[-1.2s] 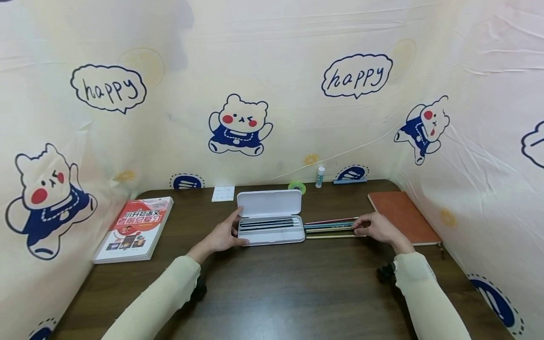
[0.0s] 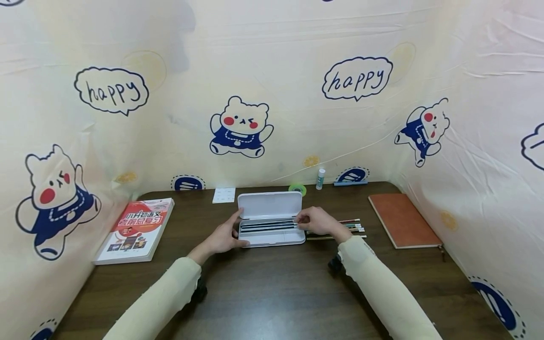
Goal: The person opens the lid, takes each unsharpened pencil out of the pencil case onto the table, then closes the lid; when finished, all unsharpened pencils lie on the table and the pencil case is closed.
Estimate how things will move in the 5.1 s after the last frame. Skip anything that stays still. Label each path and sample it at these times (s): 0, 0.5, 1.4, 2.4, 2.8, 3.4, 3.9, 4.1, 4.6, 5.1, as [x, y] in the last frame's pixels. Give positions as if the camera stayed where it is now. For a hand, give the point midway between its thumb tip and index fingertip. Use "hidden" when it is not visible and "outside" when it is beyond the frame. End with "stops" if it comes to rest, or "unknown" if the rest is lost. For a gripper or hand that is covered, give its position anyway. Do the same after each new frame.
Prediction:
dark pencil: [269, 229] [268, 229] [269, 228] [315, 226] [328, 235] [335, 238] stops
right hand: [288, 225] [284, 231] [285, 227] [331, 226] [344, 233] [348, 235] [343, 231] [335, 225] [304, 219] [288, 225]

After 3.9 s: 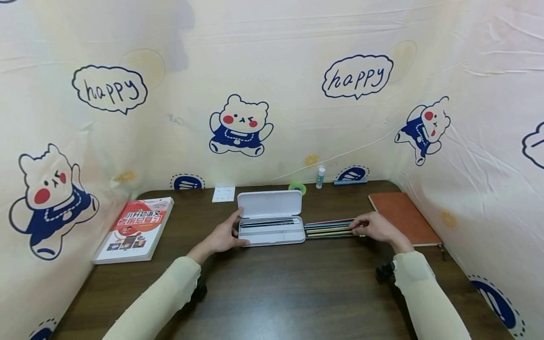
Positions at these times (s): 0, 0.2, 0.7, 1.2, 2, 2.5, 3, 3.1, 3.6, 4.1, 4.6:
dark pencil: [268, 225] [268, 225] [268, 225] [268, 225] [268, 227] [269, 229] [279, 226] [287, 225] [320, 225] [336, 240] [337, 240]
right hand: [343, 231] [335, 224] [304, 219] [287, 224] [284, 231] [285, 229] [299, 223] [305, 223] [336, 225] [351, 237] [349, 237]

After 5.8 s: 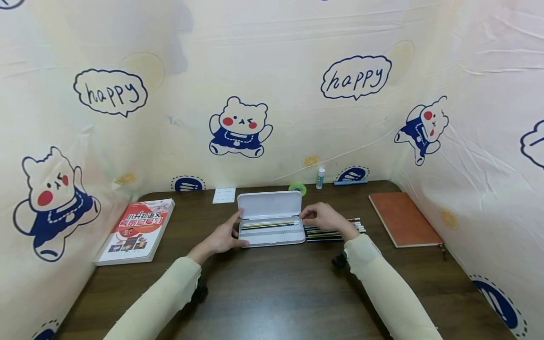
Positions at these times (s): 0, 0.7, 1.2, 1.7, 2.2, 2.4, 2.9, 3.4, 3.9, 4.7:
dark pencil: [269, 227] [269, 228] [269, 230] [270, 229] [286, 223] [299, 225] [327, 234] [338, 243] stops
right hand: [293, 221] [284, 230] [284, 230] [284, 227] [301, 222] [314, 223] [343, 231] [351, 240] [347, 236] [306, 217]

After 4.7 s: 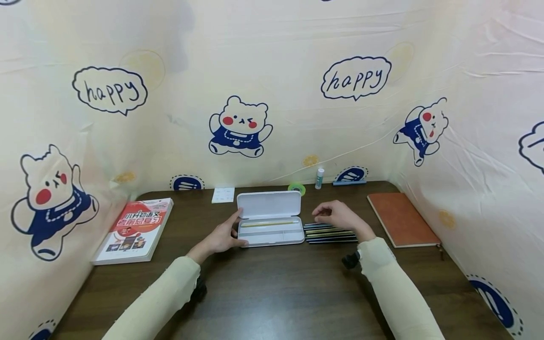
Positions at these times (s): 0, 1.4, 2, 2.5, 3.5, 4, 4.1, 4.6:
yellow pencil: [268, 225] [268, 230] [270, 230] [280, 226] [330, 235] [339, 245] stops
right hand: [306, 217] [284, 231] [283, 229] [294, 224] [344, 236] [352, 243] [351, 243] [346, 234]

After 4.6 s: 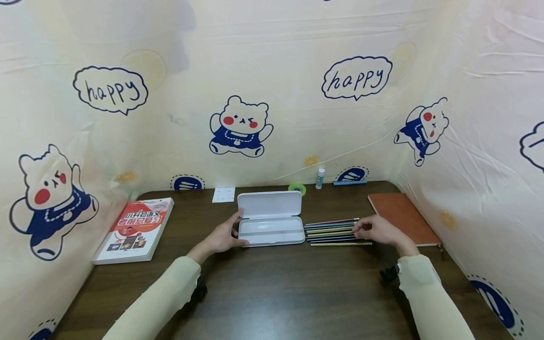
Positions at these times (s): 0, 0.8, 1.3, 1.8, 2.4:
right hand: [346, 233] [302, 207] [292, 206] [294, 205] [291, 220]

